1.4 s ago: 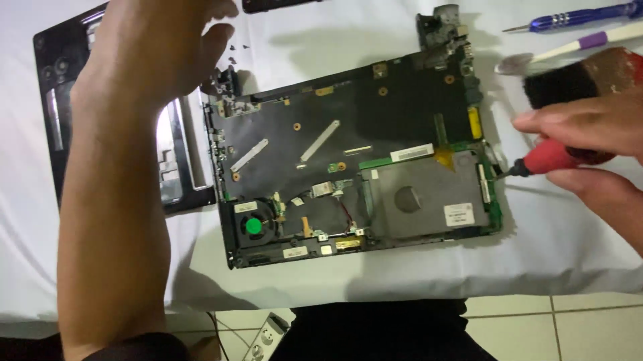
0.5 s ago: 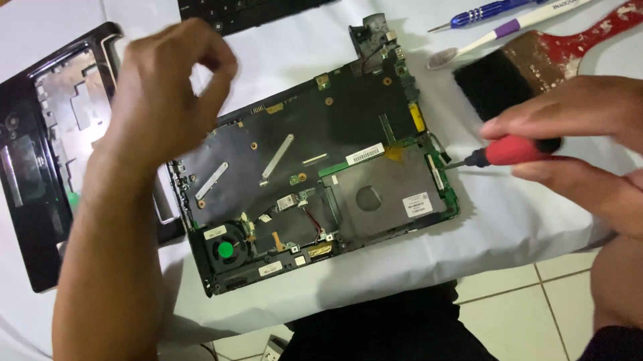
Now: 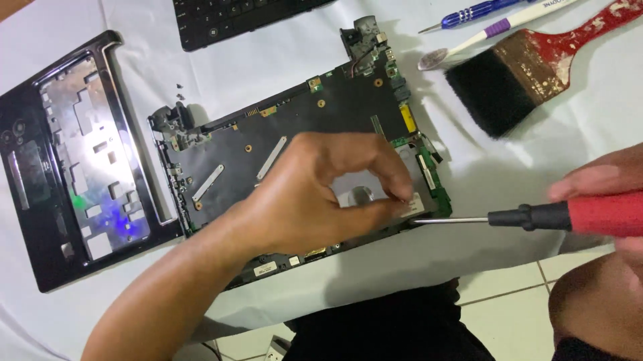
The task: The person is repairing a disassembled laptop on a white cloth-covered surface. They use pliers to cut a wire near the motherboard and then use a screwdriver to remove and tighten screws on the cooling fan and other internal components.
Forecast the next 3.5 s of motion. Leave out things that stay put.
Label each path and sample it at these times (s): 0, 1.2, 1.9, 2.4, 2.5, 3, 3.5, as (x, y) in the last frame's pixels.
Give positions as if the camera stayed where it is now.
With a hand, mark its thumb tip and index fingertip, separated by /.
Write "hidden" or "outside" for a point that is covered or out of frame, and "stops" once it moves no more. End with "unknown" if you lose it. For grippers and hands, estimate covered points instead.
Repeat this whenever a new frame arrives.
red-handled screwdriver: (573, 216) (519, 210) (517, 210) (520, 216) (519, 217) (502, 258) (515, 274)
left hand: (405, 205)/(403, 196) (404, 224)/(417, 222) (398, 212)/(423, 196) (403, 220)/(418, 192) (401, 221)/(418, 190) (403, 215)/(428, 189) (425, 223)/(457, 209)
right hand: (615, 234)/(579, 183) (540, 225)/(563, 189) (547, 224)/(565, 192) (550, 224)/(576, 200) (542, 225)/(571, 204) (529, 277)/(542, 257) (536, 307)/(549, 279)

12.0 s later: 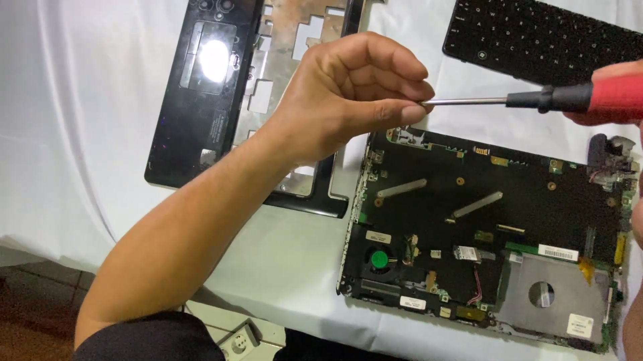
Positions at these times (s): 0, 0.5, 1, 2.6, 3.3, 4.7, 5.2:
red-handled screwdriver: hidden hidden (535, 122) (455, 78) (440, 84) (438, 85) (444, 82)
tiny metal screw: (423, 102) (418, 104) (418, 123) hidden hidden hidden hidden
left hand: (418, 117)/(420, 80) (421, 120)/(414, 102) (420, 130)/(416, 125) (421, 118)/(416, 32) (428, 120)/(418, 25) (437, 122)/(446, 91) (436, 120)/(420, 40)

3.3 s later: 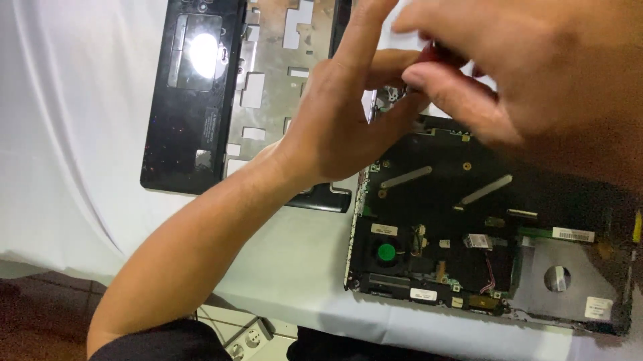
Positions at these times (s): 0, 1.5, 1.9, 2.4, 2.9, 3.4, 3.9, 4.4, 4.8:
red-handled screwdriver: (432, 55) (431, 57) (438, 54) (438, 56) (439, 58) (449, 62) (456, 111) (499, 142) (470, 166)
left hand: (422, 96)/outside (432, 97)/(438, 62) (430, 96)/(407, 6) (391, 130)/(386, 116) (387, 111)/(384, 117) (393, 114)/(385, 115) (388, 158)/(384, 158) (390, 171)/(390, 176) (392, 155)/(415, 163)
right hand: (401, 73)/(437, 39) (411, 71)/(433, 35) (406, 75)/(472, 44) unknown

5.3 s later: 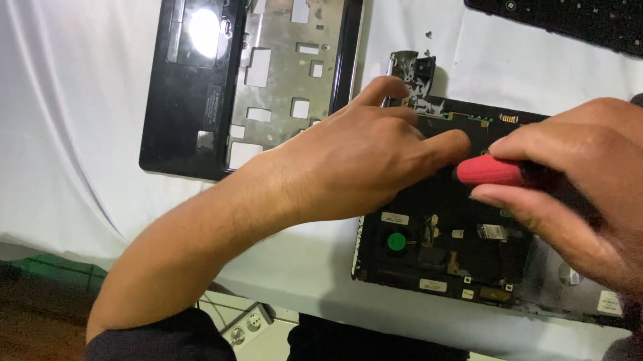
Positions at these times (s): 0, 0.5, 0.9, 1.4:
red-handled screwdriver: (474, 171) (471, 175) (498, 159) (611, 156)
left hand: (401, 145)/(437, 159) (378, 143)/(433, 157) (397, 156)/(466, 133) (506, 125)/(592, 120)
right hand: (483, 198)/(493, 155) (473, 202)/(487, 180) (508, 186)/(519, 148) (637, 178)/outside

